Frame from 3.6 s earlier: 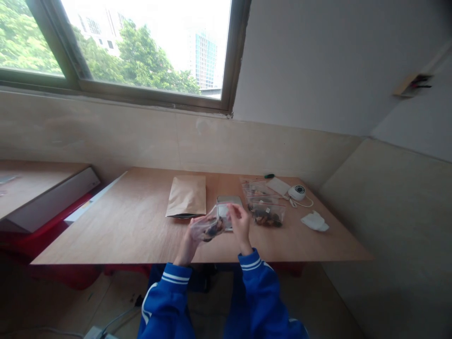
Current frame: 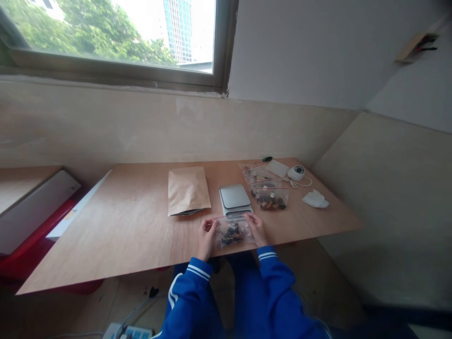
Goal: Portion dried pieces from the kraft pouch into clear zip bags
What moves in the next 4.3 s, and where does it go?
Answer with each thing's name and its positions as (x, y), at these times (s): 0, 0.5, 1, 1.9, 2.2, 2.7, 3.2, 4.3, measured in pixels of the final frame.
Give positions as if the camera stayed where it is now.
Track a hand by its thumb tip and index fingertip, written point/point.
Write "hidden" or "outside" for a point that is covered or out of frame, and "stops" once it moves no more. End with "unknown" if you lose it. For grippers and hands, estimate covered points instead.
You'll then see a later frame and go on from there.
left hand: (216, 221)/(215, 222) (220, 222)/(217, 222) (220, 221)/(218, 221) (220, 222)/(217, 225) (223, 223)/(220, 219) (223, 224)/(220, 224) (227, 226)/(224, 224) (221, 224)/(219, 221)
right hand: (245, 215)/(243, 216) (242, 217)/(239, 217) (244, 217)/(240, 216) (239, 220)/(238, 217) (242, 221)/(240, 220) (238, 222)/(236, 219) (239, 223)/(237, 223) (238, 220)/(235, 219)

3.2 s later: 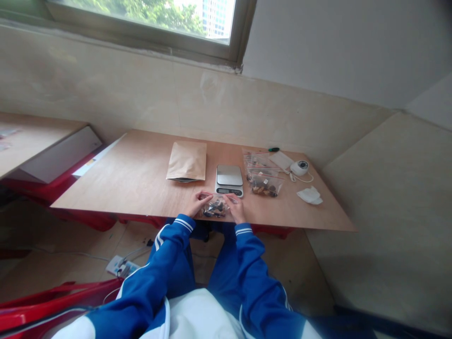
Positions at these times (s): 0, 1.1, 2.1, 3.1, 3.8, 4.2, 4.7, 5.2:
right hand: (225, 197)/(223, 197) (224, 194)/(223, 194) (223, 196)/(223, 195) (223, 197)/(222, 198) (211, 196)/(212, 198) (213, 194)/(212, 196) (218, 195)/(217, 197) (219, 194)/(217, 195)

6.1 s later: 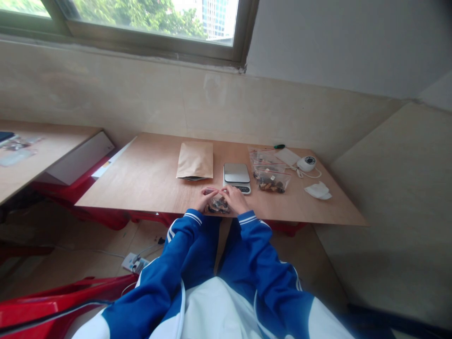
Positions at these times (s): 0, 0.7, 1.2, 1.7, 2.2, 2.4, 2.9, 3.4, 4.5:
clear zip bag of dried pieces: (218, 202) (219, 202) (218, 199) (226, 201) (268, 191) stops
left hand: (218, 192)/(217, 191) (216, 189)/(216, 191) (211, 186)/(213, 192) (206, 184)/(215, 190) (208, 184)/(215, 190) (208, 184)/(215, 191) (207, 185)/(215, 190) (189, 183)/(184, 172) (169, 145)/(171, 141)
right hand: (221, 192)/(222, 193) (226, 192)/(225, 192) (229, 193)/(227, 195) (239, 192)/(238, 194) (280, 184)/(282, 179) (271, 190)/(272, 183) stops

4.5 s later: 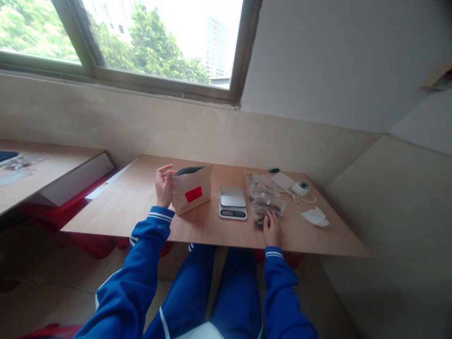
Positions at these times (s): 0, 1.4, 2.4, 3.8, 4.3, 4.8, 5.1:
clear zip bag of dried pieces: (265, 214) (216, 230) (208, 223) (211, 207) (213, 209) stops
handful of dark dried pieces: hidden hidden hidden hidden (212, 208) (219, 172) (207, 161)
left hand: (169, 171)/(171, 166) (213, 220)/(208, 225) (214, 221)/(210, 229) unknown
right hand: (267, 218)/(267, 211) (219, 222)/(211, 223) (215, 223)/(213, 229) (208, 207)/(207, 204) (212, 210)/(209, 206) (218, 169)/(219, 163) (206, 160)/(204, 156)

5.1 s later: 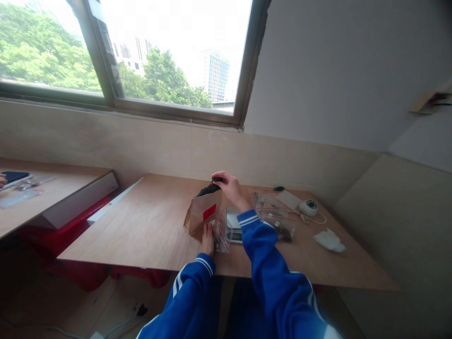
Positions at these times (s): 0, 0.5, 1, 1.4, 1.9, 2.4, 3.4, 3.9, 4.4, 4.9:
kraft pouch with red label: (204, 211) (204, 211) (204, 211) (204, 211) (203, 215) (207, 202) stops
right hand: (215, 181)/(212, 178) (211, 182)/(210, 179) (210, 186)/(210, 183) (214, 188)/(209, 187) (213, 191)/(207, 182) (209, 197)/(209, 187) (219, 232)/(215, 227) (212, 236)/(208, 225) (214, 234)/(209, 226) (222, 230)/(218, 218)

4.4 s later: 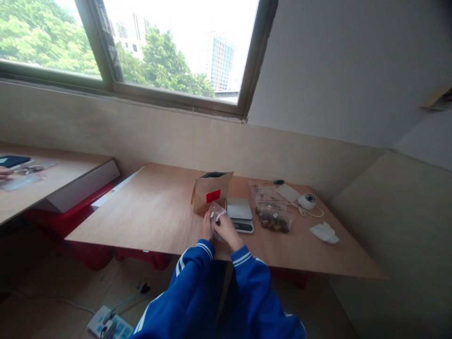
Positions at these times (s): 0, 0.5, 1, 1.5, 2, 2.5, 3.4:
handful of brown dried pieces: hidden (223, 217) (212, 175) hidden hidden hidden hidden
right hand: (214, 223)/(210, 215) (222, 218)/(219, 208) (214, 175)/(210, 170) (234, 201)/(227, 201) (217, 224)/(213, 216) (216, 232)/(213, 229) (216, 232)/(217, 225)

